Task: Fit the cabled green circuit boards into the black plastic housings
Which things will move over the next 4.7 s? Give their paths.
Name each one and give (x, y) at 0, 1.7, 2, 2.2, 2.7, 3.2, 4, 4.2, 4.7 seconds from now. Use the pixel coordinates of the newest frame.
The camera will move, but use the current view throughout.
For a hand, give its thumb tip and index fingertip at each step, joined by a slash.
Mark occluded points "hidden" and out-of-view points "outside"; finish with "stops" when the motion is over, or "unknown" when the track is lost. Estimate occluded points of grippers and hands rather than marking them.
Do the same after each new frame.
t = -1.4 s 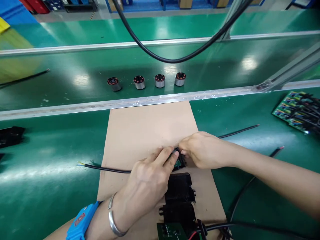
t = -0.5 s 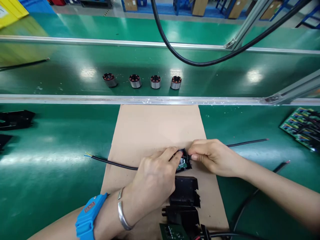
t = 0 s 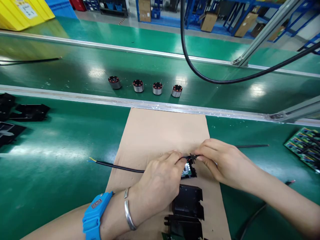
right hand: (203, 157)/(195, 157) (177, 168)/(184, 169) unknown

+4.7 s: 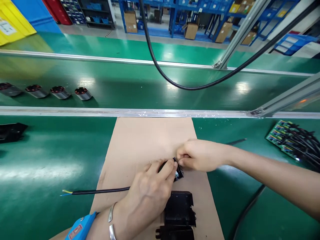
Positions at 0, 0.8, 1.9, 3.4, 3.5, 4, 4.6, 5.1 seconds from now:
green circuit board with black cables: (177, 173) (180, 175) (176, 178) (164, 190) (160, 192) (169, 187) (110, 65) (110, 65)
black plastic housing: (178, 173) (180, 175) (176, 178) (163, 189) (160, 191) (169, 187) (110, 66) (110, 66)
green circuit board with black cables: hidden outside outside outside outside outside outside (176, 196)
left hand: (162, 177)/(176, 166) (165, 187)/(181, 171) (170, 181)/(176, 170) (152, 187)/(155, 184) (153, 187)/(156, 187) (142, 189)/(142, 191) outside/(155, 220) (159, 229)/(165, 195)
right hand: (185, 163)/(186, 170) (187, 167)/(179, 166) (189, 170)/(182, 174) (170, 202)/(160, 183) (162, 203)/(159, 186) (202, 181)/(196, 164) outside/(218, 225) (215, 213)/(207, 218)

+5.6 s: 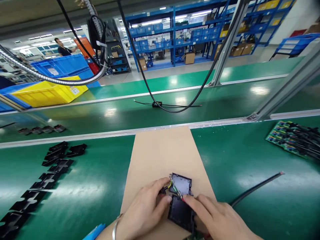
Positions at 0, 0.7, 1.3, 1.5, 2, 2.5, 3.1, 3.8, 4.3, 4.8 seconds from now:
green circuit board with black cables: (176, 189) (177, 168) (175, 171) (172, 165) (180, 172) (178, 172) (177, 170) (177, 170) (176, 170) (175, 169)
black plastic housing: (181, 185) (181, 185) (176, 170) (176, 168) (181, 175) (181, 175) (179, 175) (179, 175) (177, 174) (174, 173)
left hand: (166, 198)/(171, 181) (172, 172)/(167, 178) (175, 177)/(176, 180) (175, 170)/(175, 175) (165, 175)/(169, 170) (164, 171)/(169, 170) (170, 178)/(173, 161) (171, 179)/(173, 163) (164, 172)/(170, 170) (163, 167)/(169, 170)
right hand: (197, 228)/(185, 199) (189, 161)/(189, 165) (185, 162)/(179, 163) (182, 166)/(171, 163) (179, 167)/(175, 165) (179, 167)/(181, 173) (174, 167)/(180, 168) (178, 167)/(180, 169) (179, 171)/(180, 173) (176, 171)/(177, 172)

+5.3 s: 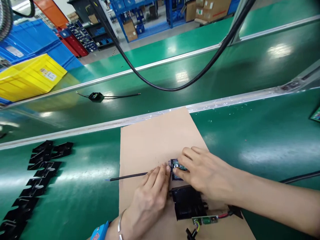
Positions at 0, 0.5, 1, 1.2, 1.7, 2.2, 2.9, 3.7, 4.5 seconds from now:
green circuit board with black cables: (179, 169) (180, 173) (181, 172) (180, 172) (190, 171) (182, 167) (176, 167) (177, 160) (178, 164)
black plastic housing: (178, 170) (180, 173) (181, 173) (180, 172) (189, 170) (183, 168) (177, 167) (178, 160) (178, 164)
left hand: (161, 183)/(169, 170) (165, 178)/(172, 169) (177, 179)/(179, 165) (177, 178)/(180, 166) (181, 186)/(191, 170) (181, 182)/(191, 169) (181, 183)/(189, 169) (177, 189)/(191, 169) (174, 182)/(184, 155)
right hand: (183, 177)/(181, 172) (185, 170)/(185, 172) (183, 166)/(185, 170) (179, 166)/(184, 169) (206, 164)/(198, 156) (204, 160)/(205, 168) (199, 160)/(205, 170) (206, 164)/(199, 160) (204, 159)/(192, 158)

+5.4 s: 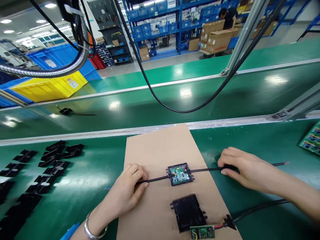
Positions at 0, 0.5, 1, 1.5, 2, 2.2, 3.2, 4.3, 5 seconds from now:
green circuit board with black cables: (180, 175) (148, 113) stops
black plastic housing: (180, 175) (148, 114) stops
green circuit board with black cables: (202, 232) (202, 232) (192, 228) (183, 215) (188, 215) (190, 215) (183, 214) (182, 209) (187, 213)
black plastic housing: (189, 213) (189, 213) (189, 213) (189, 213) (187, 217) (187, 216) (184, 216) (182, 213) (188, 216)
left hand: (143, 186)/(146, 186) (161, 150)/(160, 143) (187, 239)/outside (185, 228)/outside (169, 228)/(171, 230) (168, 224)/(173, 228) (165, 218)/(173, 221) (165, 220)/(172, 212) (174, 233)/(186, 214)
right hand: (225, 171)/(223, 172) (208, 143)/(203, 134) (213, 224)/(217, 232) (201, 227)/(193, 224) (198, 226)/(185, 213) (199, 228)/(187, 219) (193, 216)/(190, 221) (186, 218)/(185, 218) (204, 219)/(196, 210)

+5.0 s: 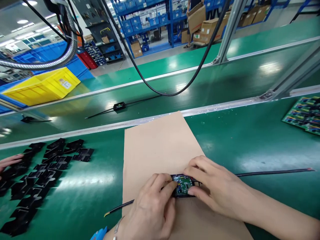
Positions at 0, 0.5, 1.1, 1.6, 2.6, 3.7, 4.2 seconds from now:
left hand: (170, 200)/(181, 184) (173, 199)/(188, 187) (170, 202)/(186, 188) (172, 200)/(186, 190) (186, 206)/(192, 184) (169, 193)/(181, 173) (155, 184)/(159, 183)
right hand: (196, 186)/(188, 180) (206, 189)/(194, 181) (209, 182)/(203, 191) (207, 191)/(194, 186) (205, 189)/(197, 188) (207, 184)/(199, 182) (212, 169)/(209, 174)

